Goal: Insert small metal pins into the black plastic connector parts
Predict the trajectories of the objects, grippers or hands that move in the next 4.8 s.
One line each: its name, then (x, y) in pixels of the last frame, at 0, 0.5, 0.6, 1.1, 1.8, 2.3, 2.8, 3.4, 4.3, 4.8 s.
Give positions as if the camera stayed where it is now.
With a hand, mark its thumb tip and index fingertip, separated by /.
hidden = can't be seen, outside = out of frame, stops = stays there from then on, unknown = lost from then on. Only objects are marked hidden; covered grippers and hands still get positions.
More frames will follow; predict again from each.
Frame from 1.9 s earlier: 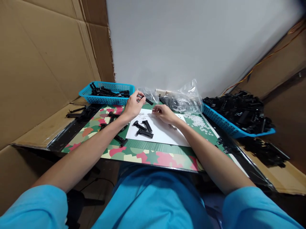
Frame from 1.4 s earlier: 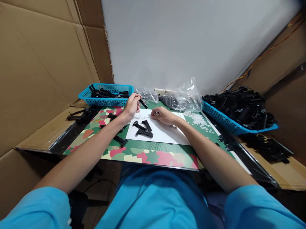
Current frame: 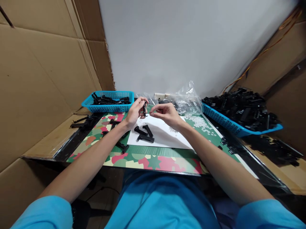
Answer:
black plastic connector part: (144, 109) (145, 108) (146, 108) (146, 110) (147, 112) (149, 111) (153, 112) (152, 118) (153, 122) (153, 122)
left hand: (147, 101)/(147, 103) (147, 100)/(148, 102) (147, 100)/(148, 102) (148, 101)/(149, 104) (149, 102)/(150, 105) (150, 102)/(150, 104) (154, 112)/(154, 110) (155, 120)/(155, 119) (156, 125)/(154, 126) (156, 125)/(156, 125)
right hand: (150, 115)/(150, 114) (149, 116)/(149, 116) (149, 116)/(149, 116) (149, 118)/(149, 118) (150, 119)/(149, 118) (153, 120)/(154, 115) (157, 115)/(158, 113) (163, 106)/(161, 112) (157, 110)/(159, 115) (157, 111)/(160, 116)

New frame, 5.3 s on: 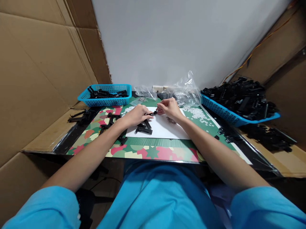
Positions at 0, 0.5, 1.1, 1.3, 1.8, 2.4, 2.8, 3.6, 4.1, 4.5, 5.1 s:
thin metal pin: hidden hidden (156, 131) (157, 128) (158, 123) hidden hidden hidden (163, 106) (161, 108) (160, 109)
right hand: (156, 103)/(158, 108) (157, 99)/(159, 107) (160, 145)/(160, 139) (161, 141)/(161, 138) (160, 130)/(162, 129) (162, 125)/(160, 124) (161, 125)/(161, 124) (161, 126)/(162, 124) (160, 112)/(163, 113) stops

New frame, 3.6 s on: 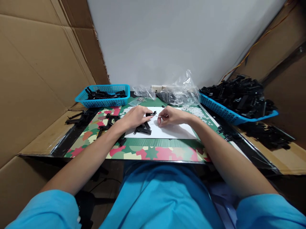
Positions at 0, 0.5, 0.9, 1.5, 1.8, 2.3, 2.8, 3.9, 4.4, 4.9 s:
left hand: (152, 117)/(154, 114) (155, 120)/(155, 119) (156, 120)/(156, 118) (155, 119)/(153, 121) stops
right hand: (160, 126)/(161, 124) (159, 112)/(162, 113) (158, 113)/(160, 113) (158, 113)/(161, 115) (160, 107)/(162, 111) (161, 108)/(162, 109) (159, 108)/(161, 109) (157, 110)/(158, 111) (156, 110)/(158, 113) (159, 104)/(157, 108)

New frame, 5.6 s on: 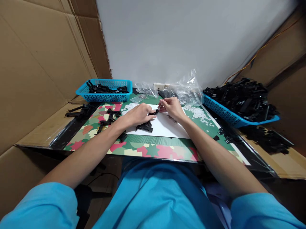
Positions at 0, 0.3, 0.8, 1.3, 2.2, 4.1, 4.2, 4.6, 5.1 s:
black plastic connector part: (153, 113) (154, 113) (154, 113) (154, 111) (154, 102) hidden hidden hidden hidden
black plastic connector part: (149, 125) (149, 125) (149, 125) (149, 125) (149, 125) (149, 125) (149, 125) (150, 119) (153, 108)
left hand: (156, 117)/(155, 117) (155, 117)/(152, 119) (157, 116)/(149, 119) (157, 115)/(149, 119) (157, 103)/(156, 105) unknown
right hand: (158, 98)/(160, 107) (157, 100)/(159, 108) (159, 100)/(159, 108) (159, 102)/(157, 109) (159, 104)/(155, 103) (192, 112)/(187, 112) (174, 106)/(171, 108) (143, 119)/(145, 115) (152, 111)/(149, 107)

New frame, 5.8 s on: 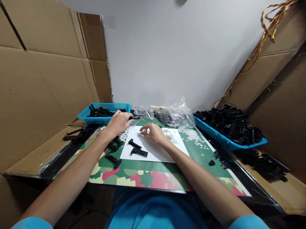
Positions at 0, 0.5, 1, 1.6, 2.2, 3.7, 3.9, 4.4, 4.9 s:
black plastic connector part: (134, 118) (136, 121) (142, 128) (144, 131) (144, 132) (145, 131) (146, 133) stops
left hand: (134, 119)/(133, 117) (136, 123)/(136, 121) (142, 130)/(143, 129) (144, 133)/(145, 131) (143, 132)/(145, 131) (145, 133)/(146, 131) (146, 135)/(146, 134) stops
right hand: (142, 132)/(141, 131) (144, 134)/(145, 135) (153, 136)/(152, 136) (161, 137)/(161, 139) (154, 137)/(153, 142) (155, 127)/(156, 129) (154, 129)/(155, 130) (154, 130)/(154, 130) (149, 130)/(149, 131)

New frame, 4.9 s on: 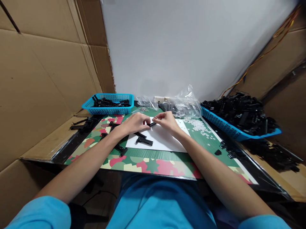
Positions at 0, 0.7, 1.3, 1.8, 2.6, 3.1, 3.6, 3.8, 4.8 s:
black plastic connector part: (153, 124) (149, 120) (154, 120) (152, 119) (143, 115) stops
left hand: (150, 127)/(150, 125) (149, 122)/(151, 120) (153, 115)/(154, 112) (150, 111)/(153, 110) (148, 105)/(149, 108) (146, 106)/(144, 108) (147, 107)/(144, 109) (147, 107)/(145, 109) (144, 103)/(144, 105)
right hand: (154, 120)/(154, 122) (153, 121)/(152, 122) (155, 115)/(155, 116) (155, 115)/(154, 115) (143, 121)/(144, 122) (144, 125)/(143, 126) (144, 126)/(142, 127) (146, 127)/(141, 128) (144, 125)/(144, 122)

